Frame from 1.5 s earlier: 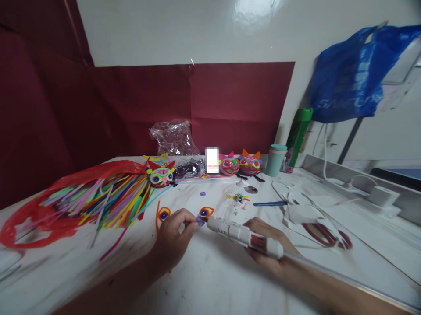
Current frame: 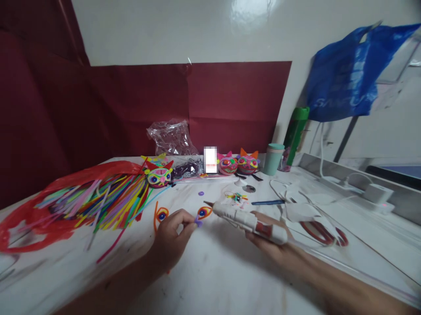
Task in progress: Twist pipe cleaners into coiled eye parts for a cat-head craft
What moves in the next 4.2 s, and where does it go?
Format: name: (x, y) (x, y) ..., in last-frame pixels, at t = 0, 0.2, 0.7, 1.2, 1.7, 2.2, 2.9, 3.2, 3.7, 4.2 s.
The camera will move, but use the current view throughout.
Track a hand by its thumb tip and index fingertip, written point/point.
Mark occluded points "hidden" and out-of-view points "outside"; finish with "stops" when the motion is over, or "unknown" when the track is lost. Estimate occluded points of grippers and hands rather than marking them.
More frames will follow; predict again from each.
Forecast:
white hot glue gun: (246, 220) (264, 187) (283, 195) (289, 199) stops
purple pipe cleaner coil: (198, 222) (199, 222) (202, 227) (208, 238) (212, 244) (208, 238) (213, 243) (213, 245) (209, 244) (200, 228)
left hand: (194, 222)/(193, 230) (198, 221)/(196, 228) (200, 226)/(198, 232) (202, 236)/(202, 243) (207, 242)/(207, 249) (204, 236)/(202, 242) (208, 243)/(206, 252) (207, 245)/(208, 255) (202, 241)/(201, 251) (196, 224)/(193, 231)
right hand: (249, 231)/(254, 238) (266, 197)/(265, 197) (292, 202)/(294, 200) (223, 222)/(216, 225) (219, 236)/(213, 243) (214, 244)/(211, 247) (217, 248)/(217, 253) (217, 249)/(217, 254) (211, 246)/(212, 252) (216, 227)/(222, 240)

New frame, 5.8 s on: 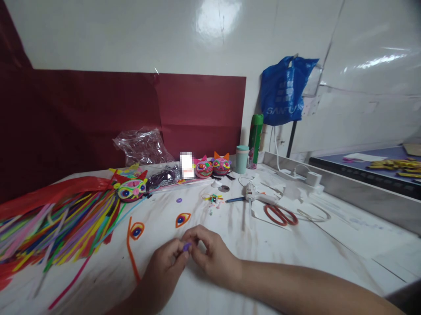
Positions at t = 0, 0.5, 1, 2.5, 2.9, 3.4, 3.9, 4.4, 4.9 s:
purple pipe cleaner coil: (186, 248) (187, 247) (185, 248) (180, 242) (182, 250) (185, 249) (187, 249) (184, 248) (187, 245)
left hand: (188, 250)/(188, 260) (186, 250)/(187, 257) (180, 248)/(179, 259) (178, 241)/(175, 249) (180, 249)/(178, 256) (180, 249)/(180, 258) (183, 251)/(182, 260) (182, 246)/(180, 255) (185, 248)/(183, 257)
right hand: (192, 249)/(183, 247) (194, 249)/(183, 246) (191, 248)/(185, 235) (190, 234)/(197, 245) (180, 251)/(186, 261) (183, 250)/(185, 258) (187, 250)/(189, 257) (185, 244)/(186, 251) (184, 247)/(190, 255)

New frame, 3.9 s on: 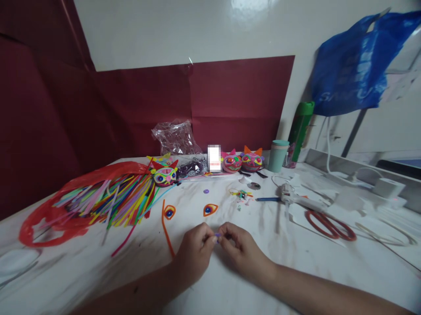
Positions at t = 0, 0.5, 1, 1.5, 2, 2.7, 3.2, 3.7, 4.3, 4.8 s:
purple pipe cleaner coil: (218, 235) (215, 234) (218, 232) (217, 191) (211, 192) (213, 186) (209, 191) (194, 220) (196, 224) (195, 225)
left hand: (214, 236)/(214, 245) (213, 232)/(211, 240) (216, 234)/(213, 242) (206, 261)/(208, 265) (203, 262)/(202, 261) (202, 258)/(203, 260) (193, 227)/(195, 230) (191, 216)/(188, 221) (194, 218)/(191, 227) (194, 218)/(191, 226)
right hand: (218, 236)/(220, 243) (217, 231)/(217, 237) (216, 233)/(221, 241) (214, 189)/(217, 193) (213, 191)/(211, 186) (211, 184)/(211, 183) (204, 188)/(206, 191) (191, 213)/(193, 216) (194, 221)/(198, 223) (197, 222)/(196, 224)

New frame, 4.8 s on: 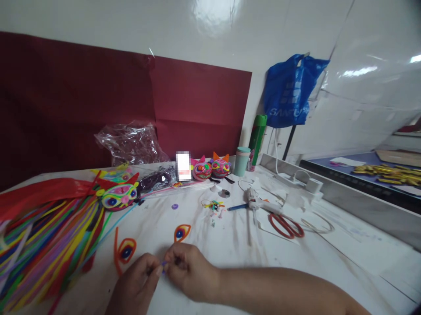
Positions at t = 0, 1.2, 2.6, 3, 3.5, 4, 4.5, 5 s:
purple pipe cleaner coil: (164, 266) (179, 203) stops
long orange pipe cleaner: (116, 261) (116, 261) (149, 281) (159, 261) (196, 278) (158, 295) (149, 306) outside
left hand: (162, 263)/(158, 276) (166, 289)/(173, 289) (141, 286)/(145, 295) (137, 287)/(140, 296) (124, 290)/(140, 270) unknown
right hand: (167, 268)/(165, 272) (187, 191)/(188, 190) (153, 294)/(142, 285) (191, 238)/(174, 244) (181, 217)/(183, 231) (161, 257)/(173, 267) (167, 249)/(174, 257) (166, 252)/(167, 258)

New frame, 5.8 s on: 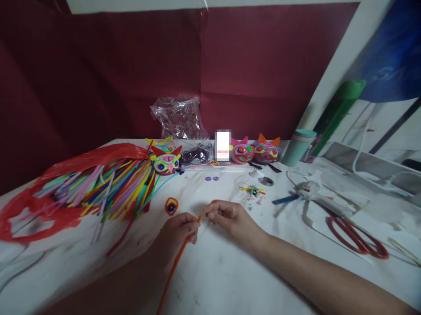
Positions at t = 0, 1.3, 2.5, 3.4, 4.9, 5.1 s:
long orange pipe cleaner: (175, 263) (173, 275) (161, 289) (162, 292) (167, 285) (166, 284)
left hand: (200, 225)/(197, 230) (203, 229)/(201, 236) (201, 236)/(199, 243) (199, 235)/(199, 243) (199, 230)/(196, 239) (201, 232)/(198, 241)
right hand: (206, 217)/(204, 219) (203, 225)/(205, 231) (209, 234)/(205, 240) (209, 233)/(205, 239) (201, 228)/(206, 233) (209, 231)/(207, 236)

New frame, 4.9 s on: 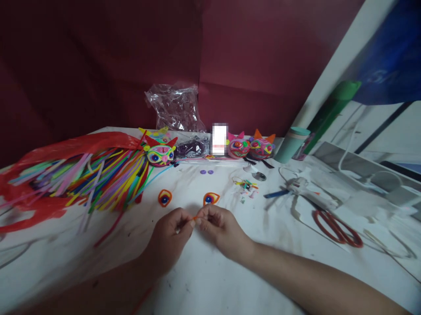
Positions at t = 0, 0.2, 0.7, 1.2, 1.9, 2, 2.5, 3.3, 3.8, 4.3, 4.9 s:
long orange pipe cleaner: (158, 276) (157, 274) (156, 274) (169, 261) (200, 229) (201, 230) (203, 232) (203, 248) (206, 255) stops
short yellow pipe cleaner piece: (243, 184) (243, 184) (243, 184) (243, 184) (243, 184) (250, 176) (275, 177) (169, 193) (150, 199) stops
left hand: (193, 222)/(189, 231) (194, 223)/(191, 232) (191, 220)/(189, 228) (191, 226)/(191, 233) (197, 227)/(195, 237) (197, 228)/(196, 238) (198, 229)/(197, 239) (198, 250)/(200, 254) (201, 258)/(198, 261) (202, 262)/(194, 267) (198, 255)/(200, 265)
right hand: (195, 219)/(199, 225) (202, 223)/(200, 228) (199, 219)/(198, 225) (203, 226)/(196, 231) (253, 180)/(253, 178) (259, 179)/(255, 179) (280, 178)/(279, 180) (185, 189)/(183, 193) (153, 190)/(147, 195) (137, 190)/(134, 193) (221, 155)/(222, 154)

